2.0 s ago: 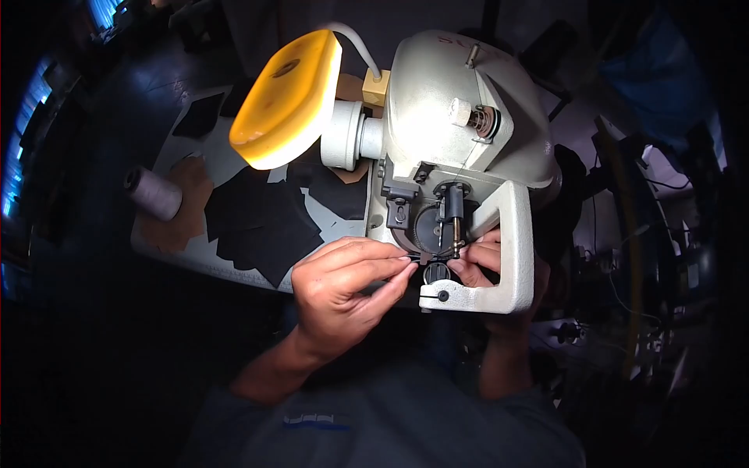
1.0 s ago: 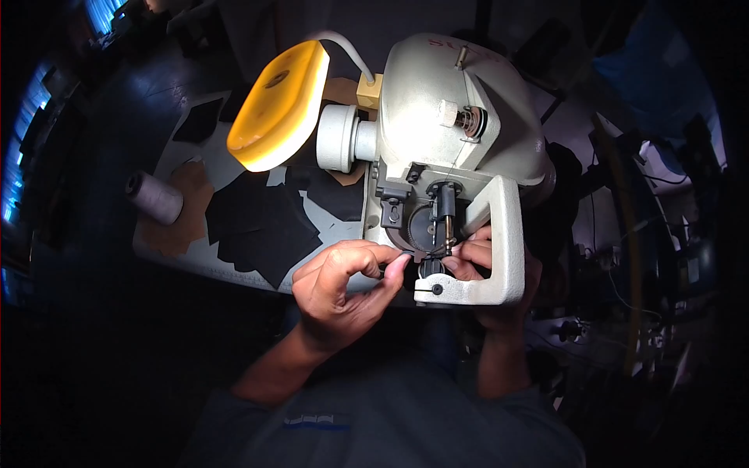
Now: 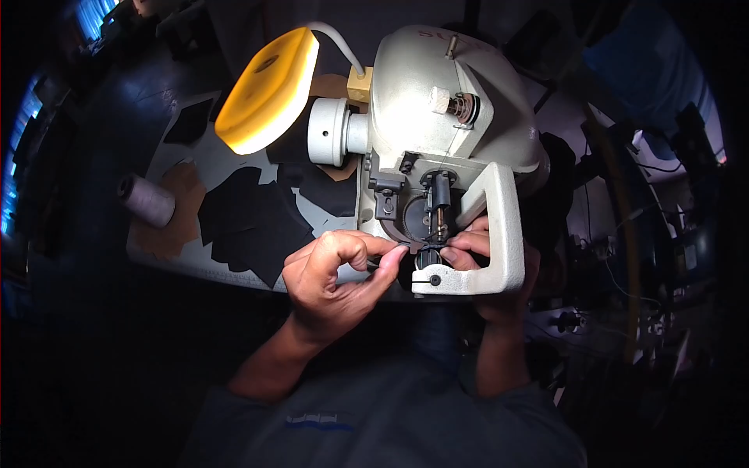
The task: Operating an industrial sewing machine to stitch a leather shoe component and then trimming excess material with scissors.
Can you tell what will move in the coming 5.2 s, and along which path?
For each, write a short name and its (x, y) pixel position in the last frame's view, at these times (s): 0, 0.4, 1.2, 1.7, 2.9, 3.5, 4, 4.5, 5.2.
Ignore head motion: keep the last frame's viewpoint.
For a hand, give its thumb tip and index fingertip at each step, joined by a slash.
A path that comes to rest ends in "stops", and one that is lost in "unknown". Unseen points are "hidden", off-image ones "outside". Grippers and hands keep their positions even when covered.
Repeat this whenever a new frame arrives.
left hand: (396, 249)/(359, 264) (399, 251)/(368, 261) (391, 250)/(356, 255) (391, 247)/(354, 256) (396, 242)/(360, 253) (388, 245)/(358, 249) (386, 248)/(356, 245) (385, 253)/(392, 244) (400, 260)/(391, 251)

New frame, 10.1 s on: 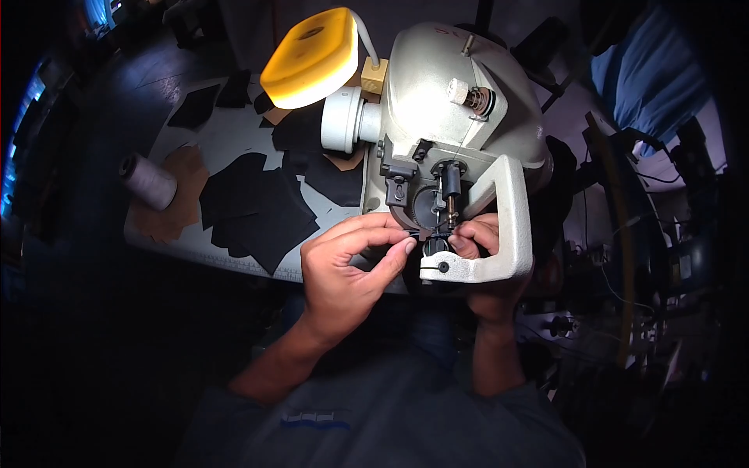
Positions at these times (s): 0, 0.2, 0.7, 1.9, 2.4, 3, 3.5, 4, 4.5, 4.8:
black leather shoe component: (414, 254) (414, 255) (413, 261) (411, 261) (411, 264) (412, 267) stops
left hand: (406, 243)/(404, 233) (405, 243)/(403, 235) (409, 246)/(385, 236) (405, 241)/(377, 259) (404, 236)/(373, 243) (407, 234)/(374, 242) (406, 233)/(377, 242) (411, 238)/(386, 243) (408, 238)/(378, 242) (412, 236)/(376, 243)

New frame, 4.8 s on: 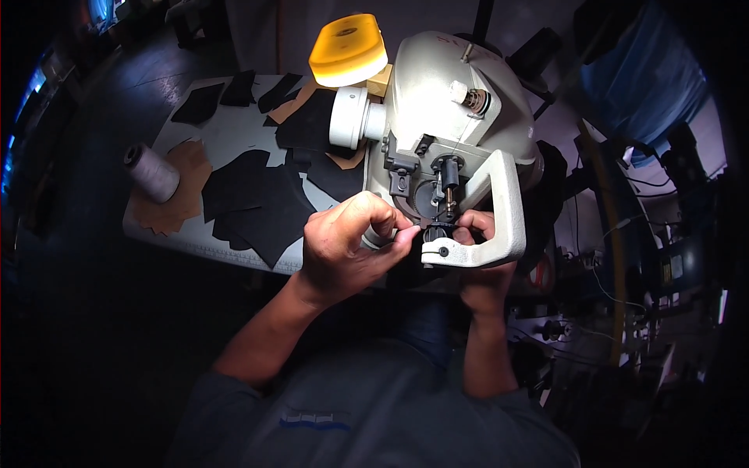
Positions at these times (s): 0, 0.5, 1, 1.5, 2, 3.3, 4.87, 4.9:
left hand: (412, 227)/(380, 230) (411, 226)/(380, 228) (397, 236)/(404, 224) (400, 234)/(392, 219) (401, 235)/(396, 230) (408, 231)/(402, 224) stops

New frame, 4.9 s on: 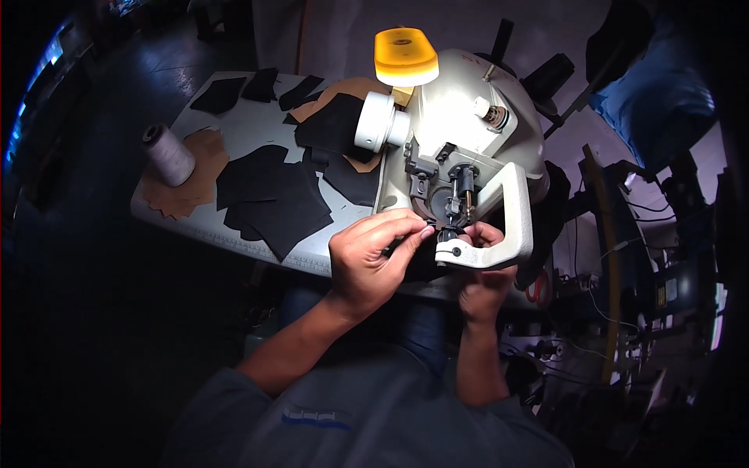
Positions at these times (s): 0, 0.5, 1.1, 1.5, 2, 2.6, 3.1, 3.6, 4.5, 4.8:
left hand: (424, 231)/(421, 224) (424, 231)/(421, 222) (413, 232)/(417, 226) (418, 229)/(416, 221) (420, 231)/(418, 225) (419, 226)/(417, 220) (423, 224)/(418, 219) (423, 223)/(420, 218) (418, 225)/(387, 228) (419, 226)/(389, 230)

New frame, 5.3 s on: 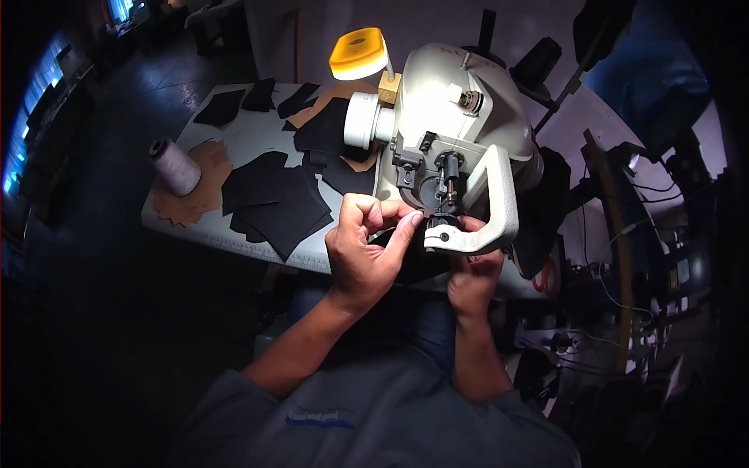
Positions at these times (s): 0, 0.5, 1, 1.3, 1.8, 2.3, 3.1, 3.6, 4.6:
left hand: (411, 216)/(378, 220) (412, 219)/(383, 211) (410, 217)/(381, 216) (410, 218)/(382, 215) (412, 217)/(380, 199) (412, 220)/(386, 199) (413, 222)/(389, 205) stops
right hand: (447, 237)/(454, 222) (439, 238)/(448, 223) (428, 241)/(432, 231) (429, 238)/(429, 231) (427, 241)/(431, 228) (426, 242)/(434, 224) (425, 244)/(432, 223) (430, 243)/(433, 224) (433, 240)/(432, 225)

